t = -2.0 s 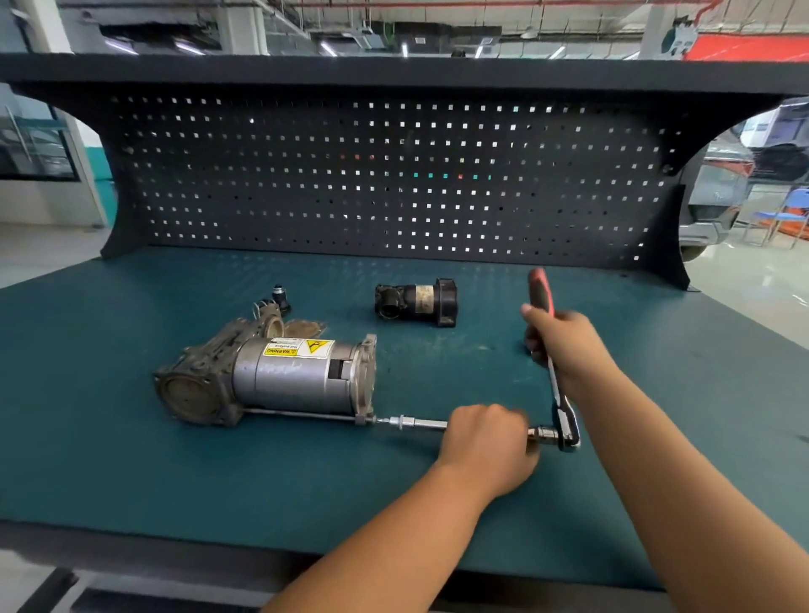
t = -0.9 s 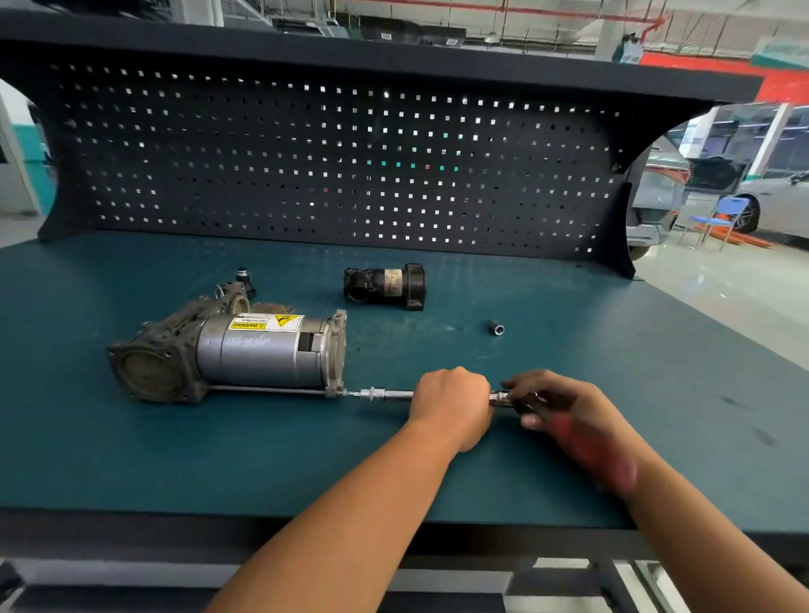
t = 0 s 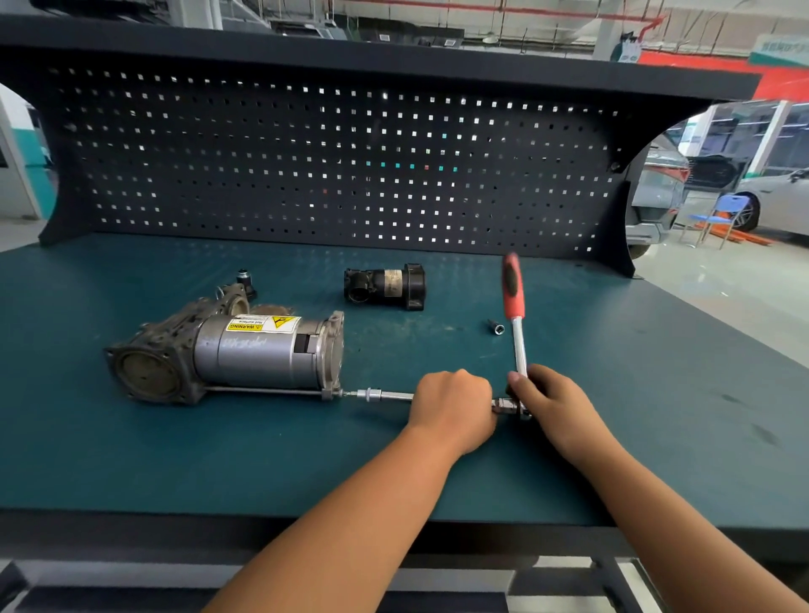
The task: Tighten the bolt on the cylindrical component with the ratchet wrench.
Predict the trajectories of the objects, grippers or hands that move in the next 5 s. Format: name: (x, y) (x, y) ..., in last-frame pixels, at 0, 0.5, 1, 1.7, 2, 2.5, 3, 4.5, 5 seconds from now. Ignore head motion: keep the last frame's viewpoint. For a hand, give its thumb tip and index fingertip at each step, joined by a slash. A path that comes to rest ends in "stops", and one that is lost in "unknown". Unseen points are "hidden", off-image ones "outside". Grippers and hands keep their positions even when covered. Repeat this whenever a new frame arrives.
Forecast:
red-handled ratchet wrench with extension bar: (521, 364) (532, 379) (540, 410) (526, 350) (527, 362) (506, 351) (516, 342) (501, 351) (509, 349)
left hand: (481, 397)/(472, 402) (477, 394)/(465, 397) (479, 400)/(468, 401) (481, 400)/(468, 403) (476, 392)/(470, 398) (477, 392)/(465, 394) (473, 399)/(462, 401) (508, 395)/(480, 383) (505, 401)/(484, 382)
right hand: (505, 374)/(517, 399) (503, 395)/(498, 387) (496, 389)/(495, 391) (502, 348)/(508, 379) (506, 341)/(523, 379) (490, 352)/(508, 371) (507, 336)/(507, 367) (493, 354)/(494, 366) (500, 351)/(490, 356)

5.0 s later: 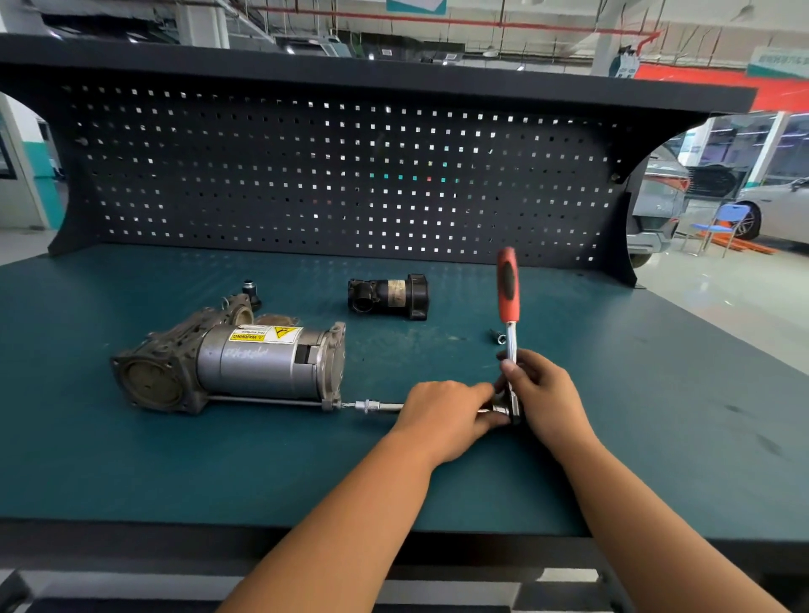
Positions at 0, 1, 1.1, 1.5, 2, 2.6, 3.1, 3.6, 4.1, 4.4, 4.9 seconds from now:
red-handled ratchet wrench with extension bar: (512, 359) (523, 370) (530, 376) (502, 381) (506, 388) (508, 388) (508, 388) (507, 386) (506, 385) (512, 377) (527, 392)
left hand: (509, 411)/(487, 392) (518, 418)/(493, 409) (516, 412)/(489, 402) (500, 394)/(475, 393) (508, 406)/(485, 402) (508, 408)/(485, 404) (509, 409)/(488, 405) (510, 410)/(491, 406) (509, 410)/(488, 407) (508, 417)/(488, 407) (487, 404)/(483, 389)
right hand: (503, 361)/(493, 365) (510, 385)/(505, 380) (513, 399)/(511, 388) (514, 378)/(502, 390) (502, 382)/(507, 405) (510, 391)/(511, 410) (509, 393)/(508, 411) (510, 393)/(511, 414) (509, 394)/(510, 412) (508, 399)/(501, 388) (509, 410)/(504, 394)

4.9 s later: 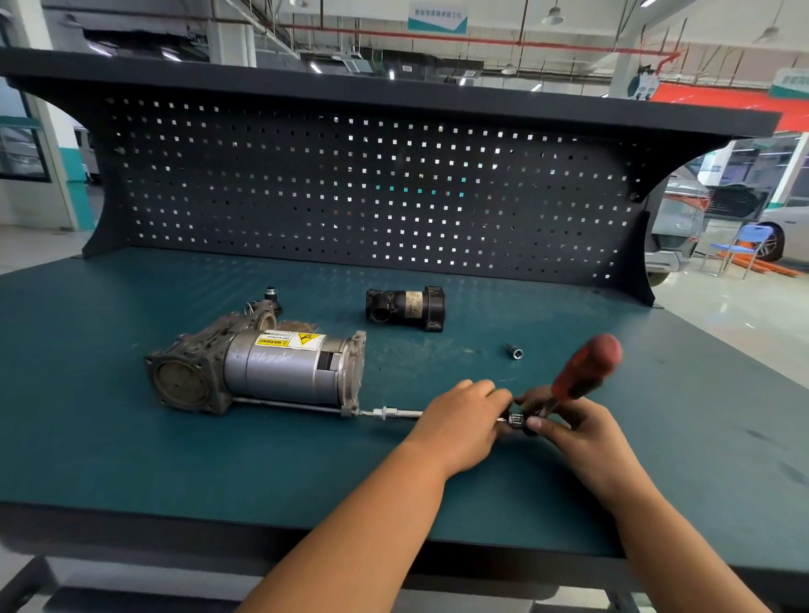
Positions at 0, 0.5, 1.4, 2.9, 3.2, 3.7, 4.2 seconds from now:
red-handled ratchet wrench with extension bar: (544, 407) (530, 384) (531, 387) (534, 382) (541, 402) (531, 389) (531, 387)
left hand: (503, 418)/(499, 402) (527, 435)/(510, 413) (525, 421)/(508, 411) (521, 434)/(511, 403) (516, 419)/(507, 406) (524, 425)/(497, 418) (524, 429)/(497, 422)
right hand: (525, 424)/(521, 409) (521, 390)/(517, 405) (523, 406)/(517, 393) (522, 398)/(513, 402) (522, 423)/(515, 412) (520, 413)/(513, 399) (521, 403)/(515, 404)

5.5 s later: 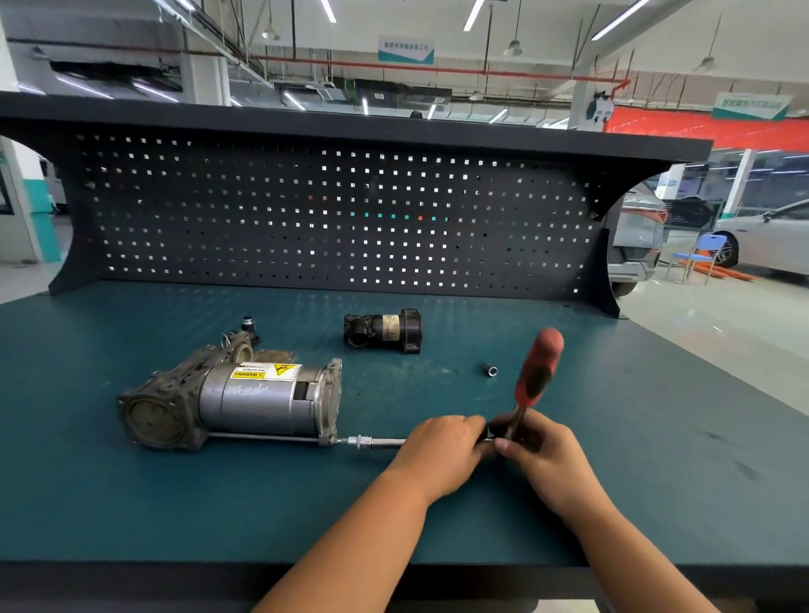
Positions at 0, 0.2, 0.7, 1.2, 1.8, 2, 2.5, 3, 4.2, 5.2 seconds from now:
red-handled ratchet wrench with extension bar: (516, 420) (501, 407) (512, 415) (511, 442) (518, 406) (519, 406) (518, 410) (506, 404) (507, 403) (507, 415)
left hand: (489, 434)/(472, 428) (506, 454)/(487, 433) (493, 449)/(478, 428) (472, 429)/(467, 427) (493, 435)/(483, 431) (492, 435)/(482, 432) (494, 437)/(483, 436) (510, 459)/(483, 445) (507, 456)/(493, 425) (485, 432)/(476, 425)
right hand: (494, 442)/(489, 426) (493, 422)/(487, 436) (495, 436)/(491, 421) (492, 454)/(482, 436) (501, 422)/(497, 424) (502, 423)/(497, 424) (501, 428)/(496, 429) (498, 414)/(490, 430) (497, 415)/(492, 425) (494, 439)/(491, 422)

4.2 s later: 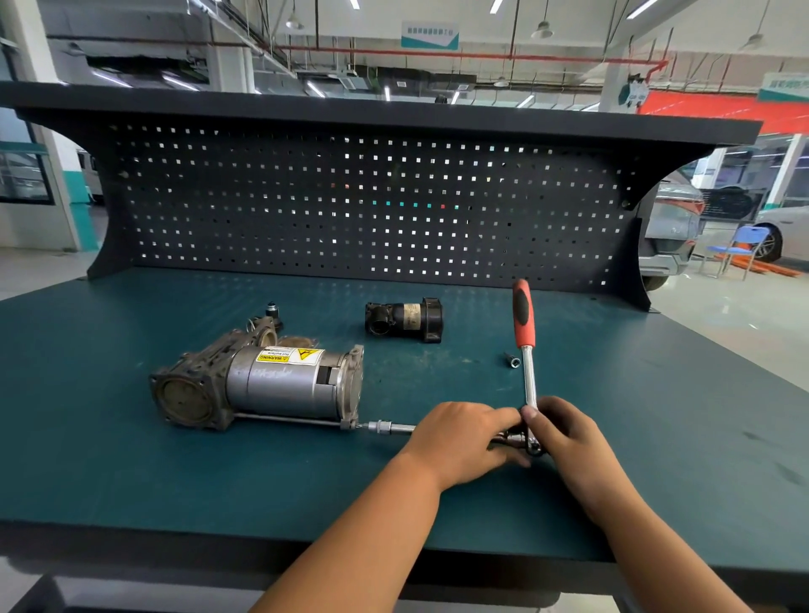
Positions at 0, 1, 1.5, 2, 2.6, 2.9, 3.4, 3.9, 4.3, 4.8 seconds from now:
red-handled ratchet wrench with extension bar: (531, 394) (531, 407) (541, 400) (541, 400) (521, 404) (526, 400) (534, 394) (529, 398) (539, 426) (519, 394)
left hand: (530, 448)/(516, 417) (507, 423)/(499, 416) (518, 424)/(503, 414) (519, 427)/(500, 425) (529, 448)/(505, 425) (525, 439)/(507, 424) (528, 440)/(502, 423) (528, 445)/(513, 426) (510, 439)/(499, 423) (489, 441)/(490, 419)
right hand: (520, 407)/(515, 416) (517, 430)/(514, 413) (525, 421)/(523, 407) (526, 425)/(522, 411) (523, 403)/(519, 435) (519, 419)/(508, 406) (518, 414)/(517, 418) (520, 425)/(512, 417) (519, 447)/(518, 425) (510, 404)/(508, 419)

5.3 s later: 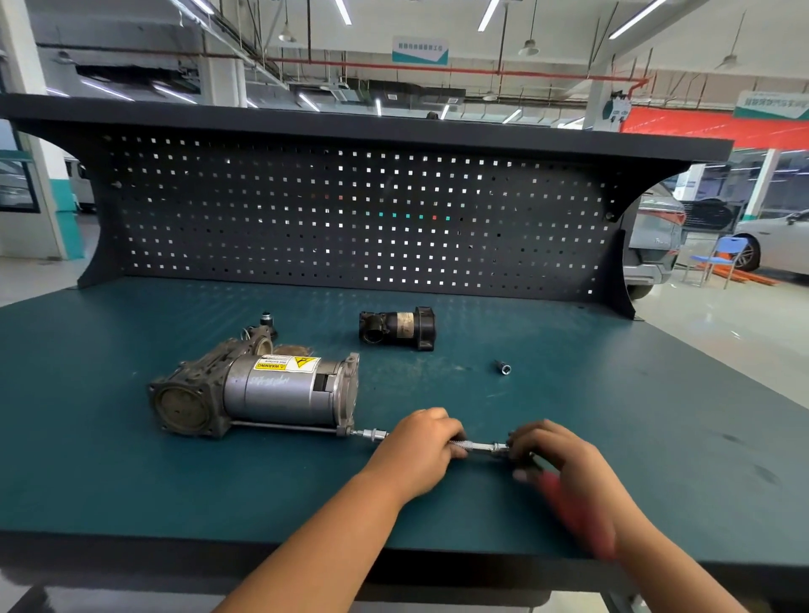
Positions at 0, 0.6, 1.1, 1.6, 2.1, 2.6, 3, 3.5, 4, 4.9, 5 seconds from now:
red-handled ratchet wrench with extension bar: (531, 463) (511, 399) (528, 413) (532, 419) (499, 385) (525, 413) (527, 464) (515, 383) (518, 397) (525, 387) (520, 387)
right hand: (518, 482)/(513, 466) (502, 403)/(498, 402) (510, 428)/(513, 421) (515, 425)/(519, 426) (494, 385)/(488, 402) (510, 423)/(505, 427) (500, 478)/(499, 463) (493, 353)/(486, 388) (492, 390)/(503, 412) (504, 380)/(487, 405) (503, 383)/(489, 406)

